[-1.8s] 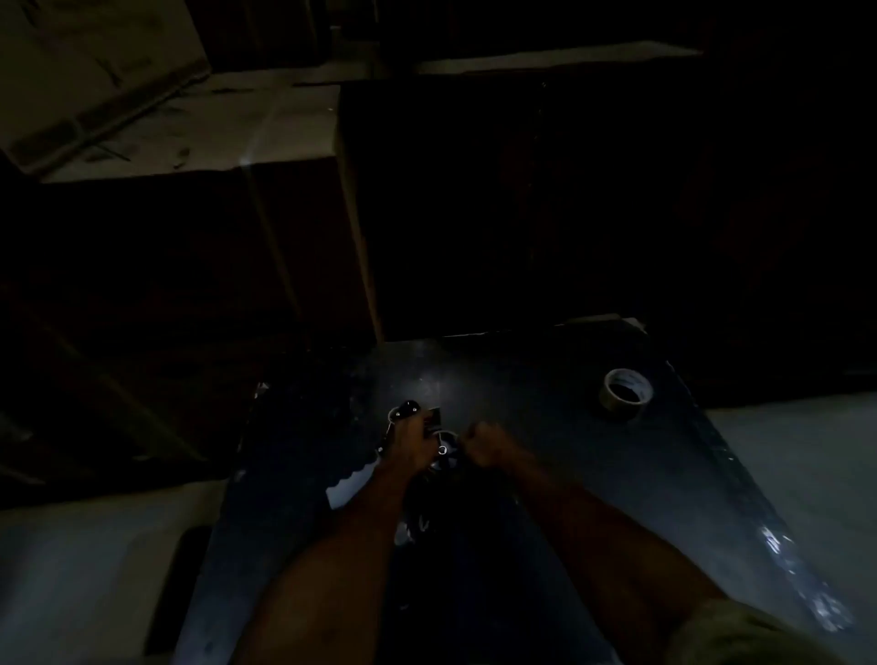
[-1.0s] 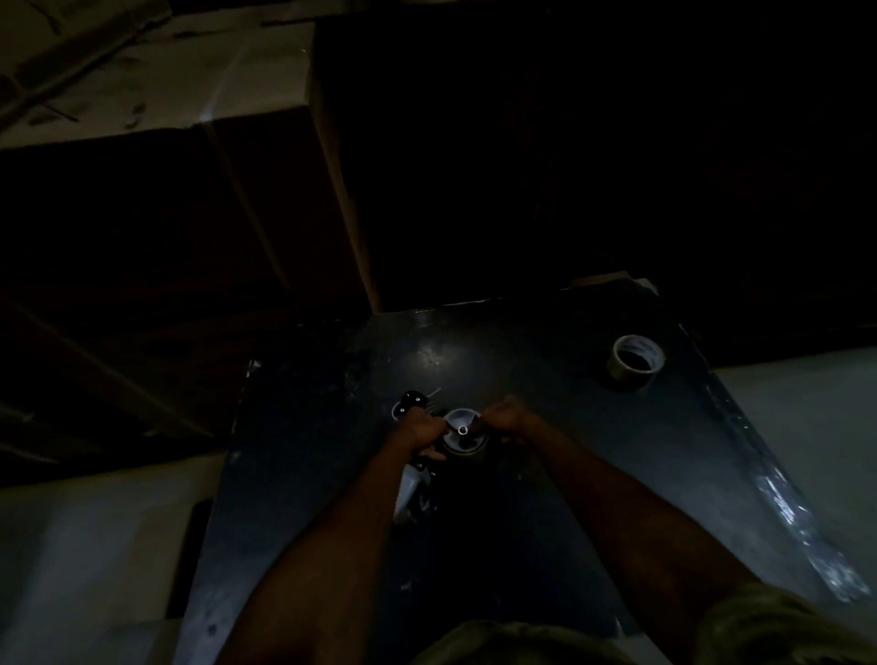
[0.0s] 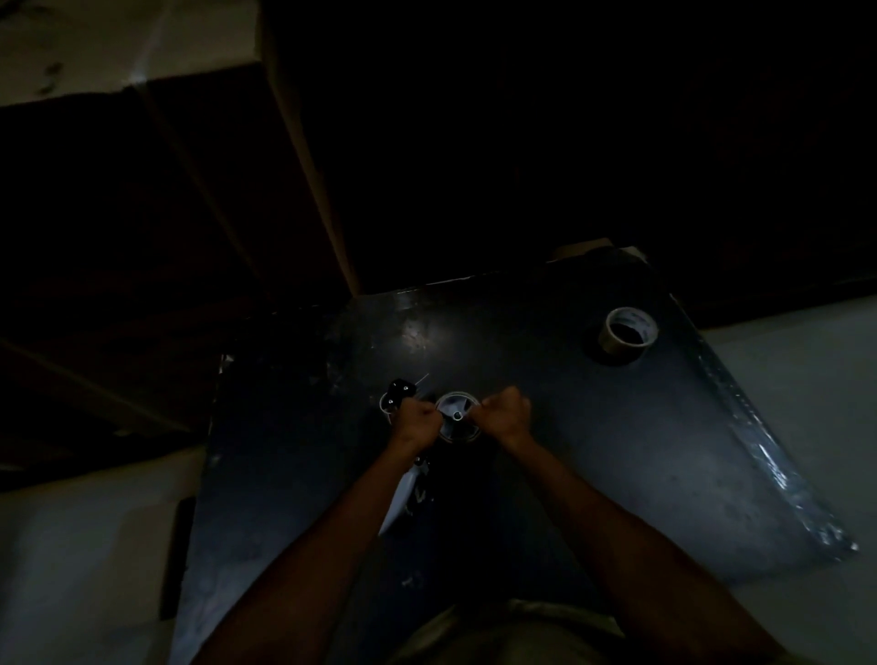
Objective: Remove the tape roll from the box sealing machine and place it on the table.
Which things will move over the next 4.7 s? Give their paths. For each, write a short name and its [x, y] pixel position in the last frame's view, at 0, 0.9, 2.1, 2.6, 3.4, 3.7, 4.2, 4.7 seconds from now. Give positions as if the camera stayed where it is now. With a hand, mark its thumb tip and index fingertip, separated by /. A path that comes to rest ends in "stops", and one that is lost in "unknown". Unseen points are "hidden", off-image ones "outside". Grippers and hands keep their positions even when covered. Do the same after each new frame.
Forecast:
tape dispenser gun with grey handle: [422, 459] [417, 452] [415, 451] [418, 457] [423, 438] [423, 438] [426, 436] [398, 410]
left hand: [433, 421]/[436, 427] [433, 409]/[438, 408] [436, 401]/[438, 394] [440, 402]/[434, 411] [435, 449]/[411, 374] [439, 444]/[407, 375] [447, 444]/[410, 375] [450, 446]/[418, 382]
right hand: [465, 409]/[482, 417] [459, 404]/[481, 413] [457, 402]/[481, 409] [462, 398]/[483, 399] [438, 437]/[459, 402] [445, 432]/[466, 423] [443, 434]/[471, 403] [447, 429]/[474, 402]

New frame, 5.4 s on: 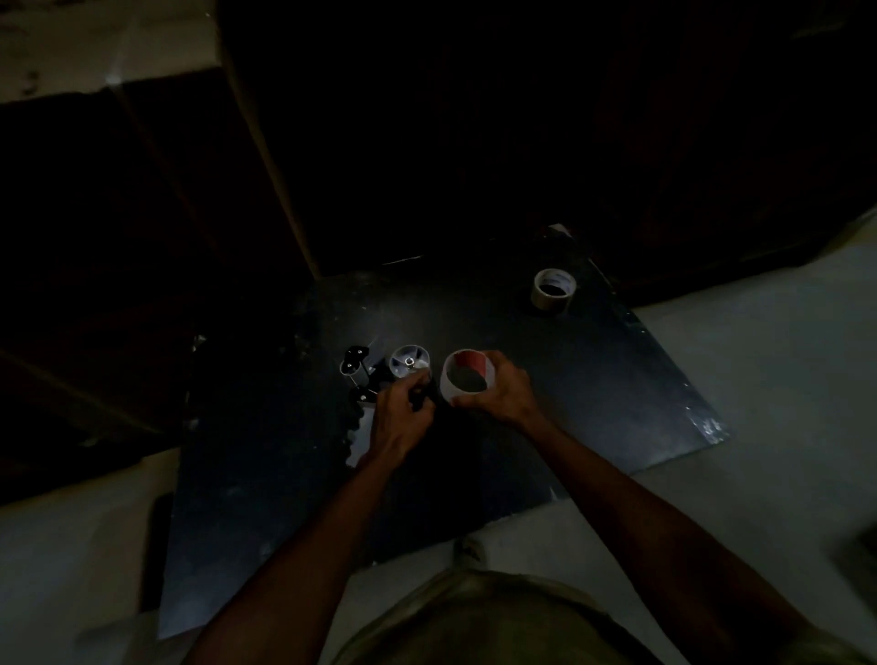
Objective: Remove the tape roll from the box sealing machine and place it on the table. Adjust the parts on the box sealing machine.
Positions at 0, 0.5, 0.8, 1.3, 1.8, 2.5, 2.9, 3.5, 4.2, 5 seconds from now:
tape dispenser gun with grey handle: [378, 383] [379, 397] [379, 397] [379, 397] [379, 397] [379, 397] [378, 399] [388, 385] [436, 311] [446, 299]
used tape roll with red inner core: [467, 377] [563, 419] [612, 411] [634, 393] [641, 389] stops
left hand: [431, 401]/[435, 373] [489, 440]/[497, 414] [530, 420]/[534, 396] [565, 395]/[567, 375] [520, 398]/[516, 380] [341, 440]/[342, 422] [315, 457]/[320, 436] [336, 425]/[336, 416] [387, 304]/[404, 310] [415, 289]/[427, 301]
right hand: [455, 403]/[477, 362] [551, 444]/[580, 407] [609, 431]/[635, 403] [635, 413]/[656, 381] [580, 380]/[600, 337] [402, 439]/[410, 441] [356, 419]/[365, 428] [374, 405]/[376, 413] [437, 336]/[433, 353] [447, 322]/[442, 340]

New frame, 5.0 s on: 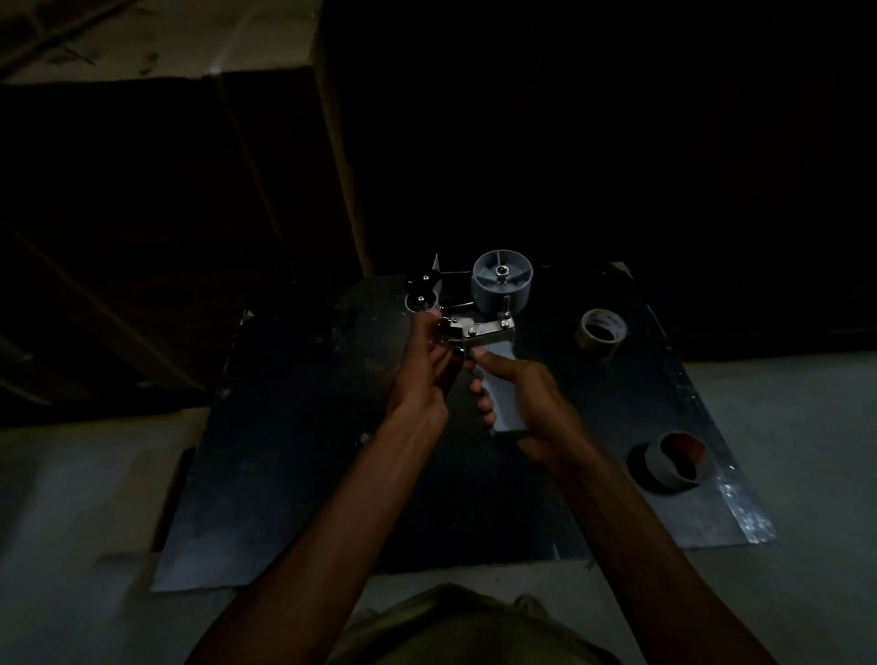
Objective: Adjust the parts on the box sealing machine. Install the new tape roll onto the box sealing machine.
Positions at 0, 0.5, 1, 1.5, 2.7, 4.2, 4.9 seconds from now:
tape dispenser gun with grey handle: [478, 329] [483, 329] [487, 332] [489, 338] [468, 402] [496, 423] [496, 423]
brown packing tape roll: [600, 332] [600, 332] [600, 332] [600, 332] [600, 332] [518, 354] [500, 370]
left hand: [447, 315]/[457, 329] [449, 313]/[472, 335] [451, 320]/[469, 347] [452, 336]/[484, 358] [391, 389]/[424, 397] [507, 356]/[486, 339] [487, 367]/[481, 352]
right hand: [473, 355]/[464, 372] [475, 352]/[466, 370] [476, 351]/[465, 369] [479, 355]/[468, 373] [460, 447]/[463, 450] [519, 331]/[513, 333] [509, 344]/[497, 351]

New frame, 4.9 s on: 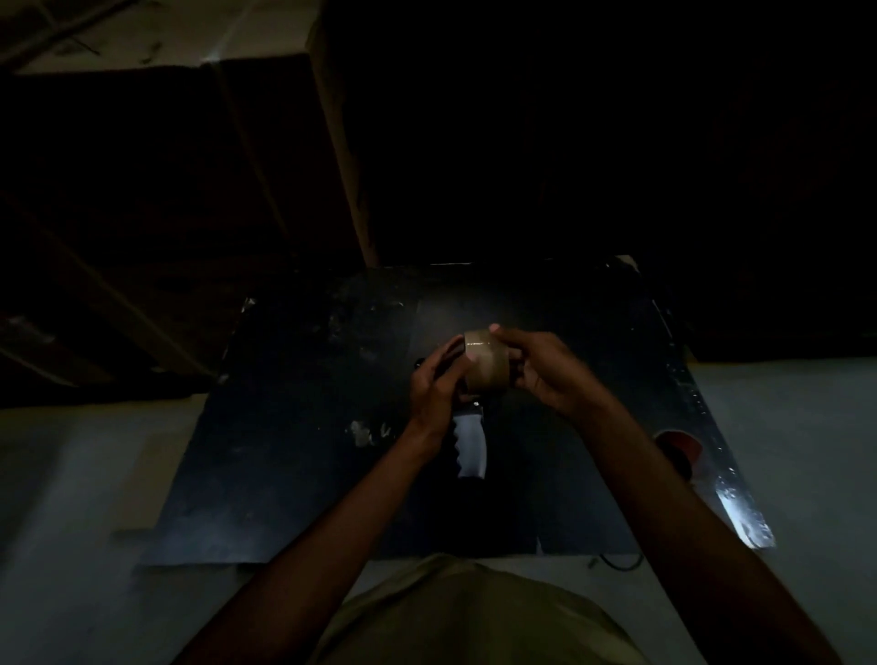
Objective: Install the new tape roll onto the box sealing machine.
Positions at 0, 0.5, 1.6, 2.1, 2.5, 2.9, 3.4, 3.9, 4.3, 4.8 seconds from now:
brown packing tape roll: [486, 361] [469, 359] [460, 350] [472, 367] [465, 363] [465, 372] [470, 376] [467, 378] [459, 380] [455, 386]
left hand: [469, 356]/[466, 342] [460, 352]/[456, 336] [460, 355]/[463, 354] [472, 387]/[457, 363] [472, 385]/[449, 348] [477, 411]/[459, 342] [482, 419]/[468, 347] [472, 424]/[461, 348] [470, 421]/[464, 357] [470, 431]/[461, 361]
right hand: [491, 333]/[481, 341] [483, 360]/[475, 345] [483, 373]/[477, 353] [485, 348]/[473, 351] [484, 364]/[469, 361] [480, 359]/[476, 362] [490, 345]/[495, 363] [495, 337]/[468, 357] [471, 358]/[477, 367] [465, 373]/[461, 373]

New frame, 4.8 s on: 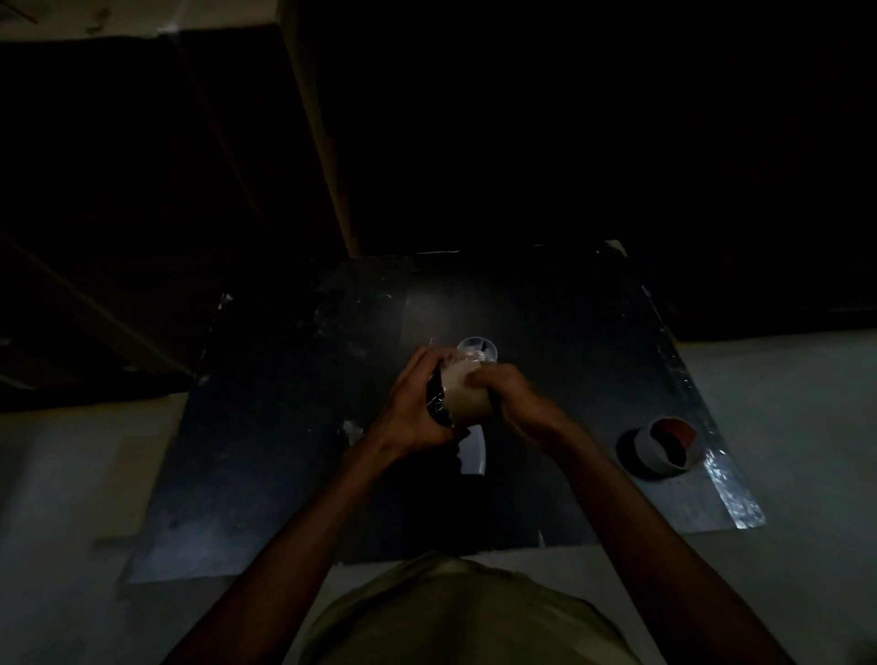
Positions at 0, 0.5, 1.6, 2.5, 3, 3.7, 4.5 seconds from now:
brown packing tape roll: [463, 392] [471, 395] [482, 333] [473, 339] [476, 337] [475, 346] [480, 350]
left hand: [472, 431]/[460, 359] [468, 367]/[470, 363] [441, 332]/[453, 332] [472, 371]/[456, 317] [475, 359]/[468, 318] [473, 370]/[468, 330] [480, 372]/[476, 340]
right hand: [465, 371]/[460, 370] [477, 403]/[465, 398] [472, 363]/[482, 315] [477, 371]/[481, 308] [489, 355]/[492, 332] [481, 363]/[487, 343] [485, 374]/[499, 355]

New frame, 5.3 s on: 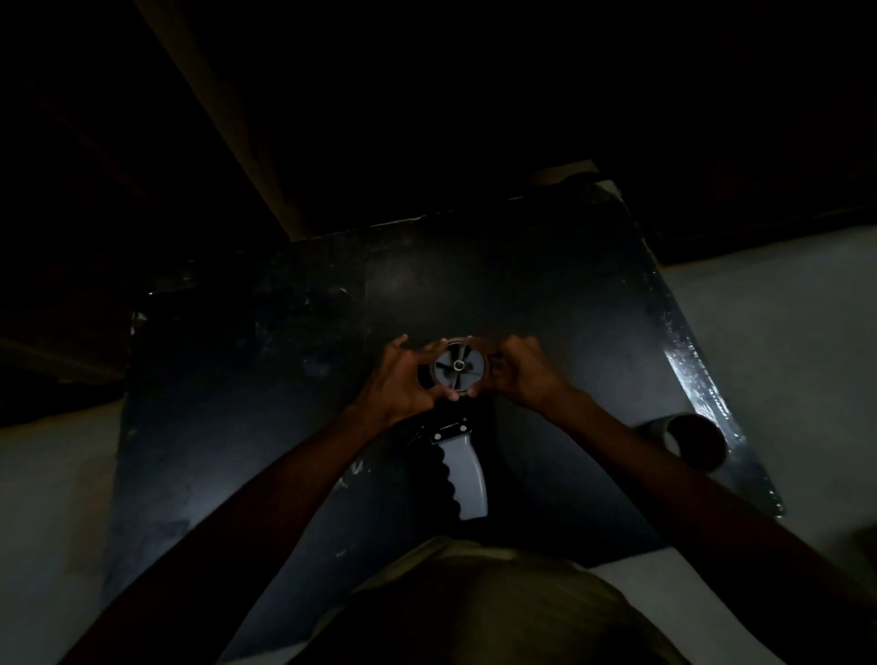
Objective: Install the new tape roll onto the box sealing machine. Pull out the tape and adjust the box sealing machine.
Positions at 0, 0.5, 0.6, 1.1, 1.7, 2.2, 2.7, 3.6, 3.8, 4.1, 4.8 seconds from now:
tape dispenser gun with grey handle: [449, 428] [449, 428] [449, 428] [449, 428] [446, 415] [456, 365] [476, 370] [466, 414] [480, 403] [474, 402] [458, 392]
brown packing tape roll: [458, 366] [458, 368] [457, 368] [458, 376] [454, 379] [460, 311] [493, 292] [466, 352] [495, 352] [479, 356] [462, 358]
left hand: [457, 396]/[443, 340] [456, 394]/[444, 342] [458, 394]/[444, 338] [411, 416]/[417, 386] [429, 392]/[424, 392] [417, 321]/[412, 310] [431, 324]/[419, 316] [415, 416]/[394, 418] [388, 439]/[378, 430] [365, 435]/[365, 416] [331, 417]/[317, 373]
right hand: [467, 395]/[467, 348] [472, 398]/[470, 349] [474, 396]/[469, 349] [467, 403]/[477, 402] [429, 461]/[431, 472] [461, 408]/[444, 418] [497, 442]/[458, 447] [480, 493]/[447, 492] [496, 476]/[460, 479] [494, 464]/[463, 466] [478, 428]/[458, 440]

